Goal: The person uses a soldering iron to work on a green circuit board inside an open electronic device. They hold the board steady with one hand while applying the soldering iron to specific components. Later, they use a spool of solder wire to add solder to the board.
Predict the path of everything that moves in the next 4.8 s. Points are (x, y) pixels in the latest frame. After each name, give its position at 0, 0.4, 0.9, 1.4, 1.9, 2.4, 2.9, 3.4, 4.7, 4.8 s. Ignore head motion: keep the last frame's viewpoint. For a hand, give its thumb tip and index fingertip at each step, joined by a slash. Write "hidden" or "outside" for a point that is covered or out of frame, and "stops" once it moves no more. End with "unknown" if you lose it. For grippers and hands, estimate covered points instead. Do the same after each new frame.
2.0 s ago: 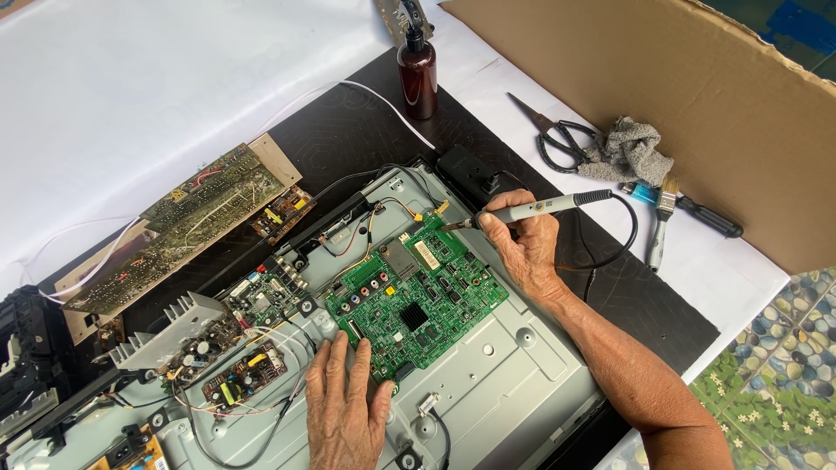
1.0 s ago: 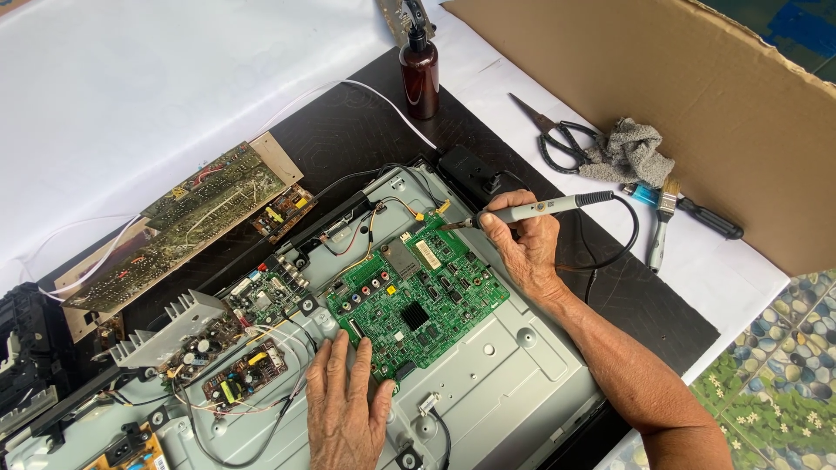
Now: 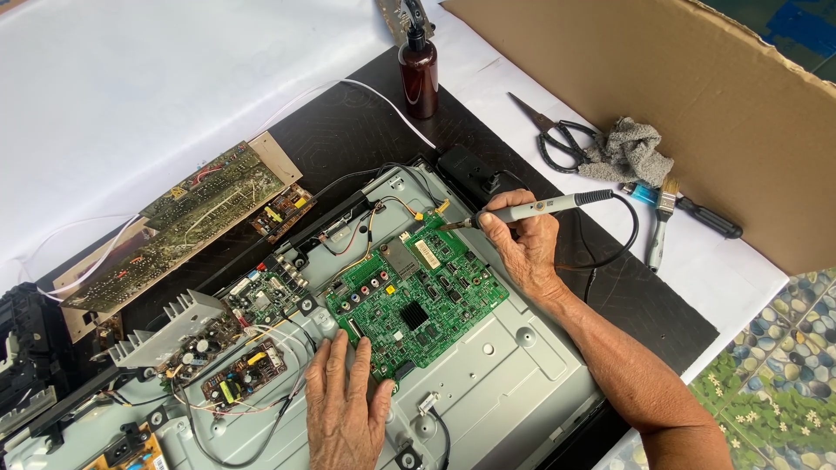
gray soldering iron: (528, 209) (527, 209) (525, 210) (521, 212) (519, 213) (518, 213) (517, 214) stops
right hand: (485, 214)/(489, 211) (484, 215)/(488, 210) (483, 216)/(487, 210) (480, 218)/(484, 210) (478, 219)/(482, 212) (478, 220)/(482, 213) (477, 221)/(480, 217) stops

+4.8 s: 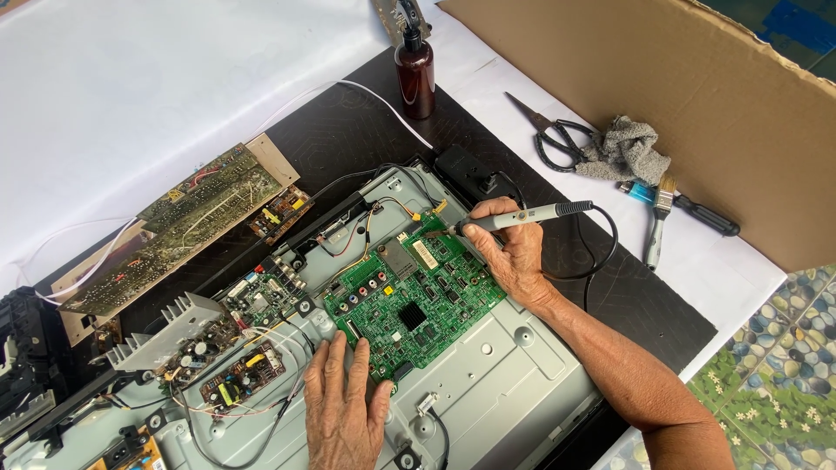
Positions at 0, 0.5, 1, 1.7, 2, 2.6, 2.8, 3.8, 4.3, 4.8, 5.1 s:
gray soldering iron: (509, 218) (508, 219) (512, 218) (509, 219) (508, 220) (506, 222) (506, 223) (501, 270) (494, 272) stops
right hand: (470, 226)/(474, 217) (468, 226)/(474, 217) (471, 224)/(477, 213) (469, 224)/(475, 212) (468, 225)/(475, 213) (468, 228)/(472, 215) (467, 229)/(473, 215) (465, 266)/(468, 253) (446, 269)/(452, 245) stops

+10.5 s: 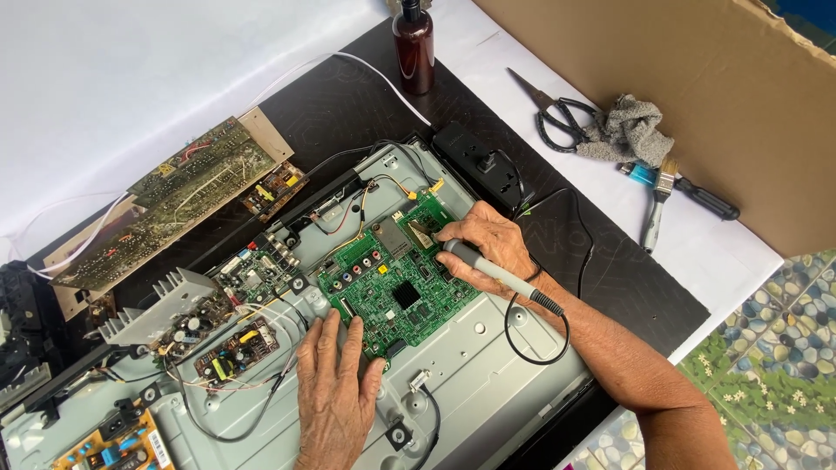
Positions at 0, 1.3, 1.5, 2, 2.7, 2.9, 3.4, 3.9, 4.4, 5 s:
gray soldering iron: (487, 268) (490, 207) (468, 171) (468, 163) (466, 170) stops
left hand: (383, 360)/(357, 321) (384, 360)/(357, 320) (381, 360)/(355, 319) (376, 357)/(354, 324) (379, 236)/(373, 221) (389, 231)/(381, 223) (384, 227)/(382, 225) (384, 230)/(389, 221) stops
right hand: (436, 257)/(440, 239) (438, 216)/(437, 207) (421, 204)/(422, 193) (421, 182)/(430, 186) (414, 183)/(424, 181) (419, 182)/(427, 184) (421, 179)/(428, 183) (423, 170)/(438, 183) (419, 181)/(429, 181) (420, 182)/(428, 184)

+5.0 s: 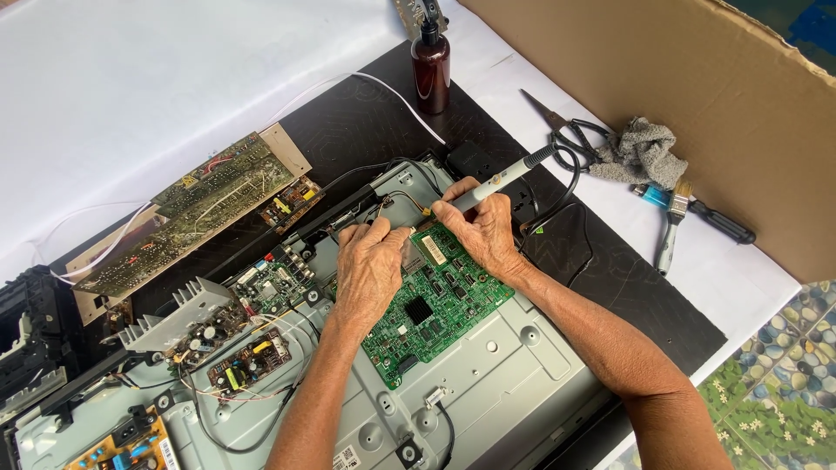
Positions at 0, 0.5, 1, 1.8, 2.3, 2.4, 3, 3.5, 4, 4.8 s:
right hand: (434, 200)/(442, 202) (435, 203)/(440, 200) (432, 205)/(437, 199) (426, 219)/(434, 200) (426, 215)/(436, 200) (426, 216)/(436, 201) (420, 216)/(432, 205) (422, 213)/(435, 204) (427, 214)/(438, 200) (423, 220)/(433, 209)

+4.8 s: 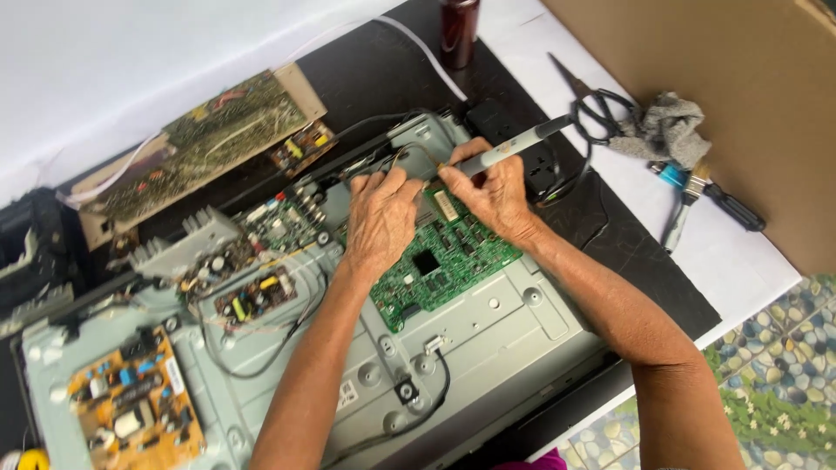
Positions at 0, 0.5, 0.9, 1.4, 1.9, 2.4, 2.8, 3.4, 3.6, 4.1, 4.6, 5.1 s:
gray soldering iron: (495, 154) (483, 218) (503, 204) (491, 369) (494, 356) (439, 228) (442, 221) (441, 227) (439, 229) stops
left hand: (418, 193)/(418, 190) (412, 199)/(413, 203) (411, 194)/(404, 185) (302, 397)/(306, 380) outside outside outside (246, 461)/(243, 450) (247, 458)/(244, 451) (250, 458)/(247, 450) outside/(296, 455) (345, 448)/(344, 465)
right hand: (439, 172)/(451, 162) (422, 202)/(435, 199) (440, 193)/(448, 184) (432, 383)/(426, 353) (446, 351)/(448, 330) (389, 252)/(389, 254) (396, 253)/(405, 254) stops

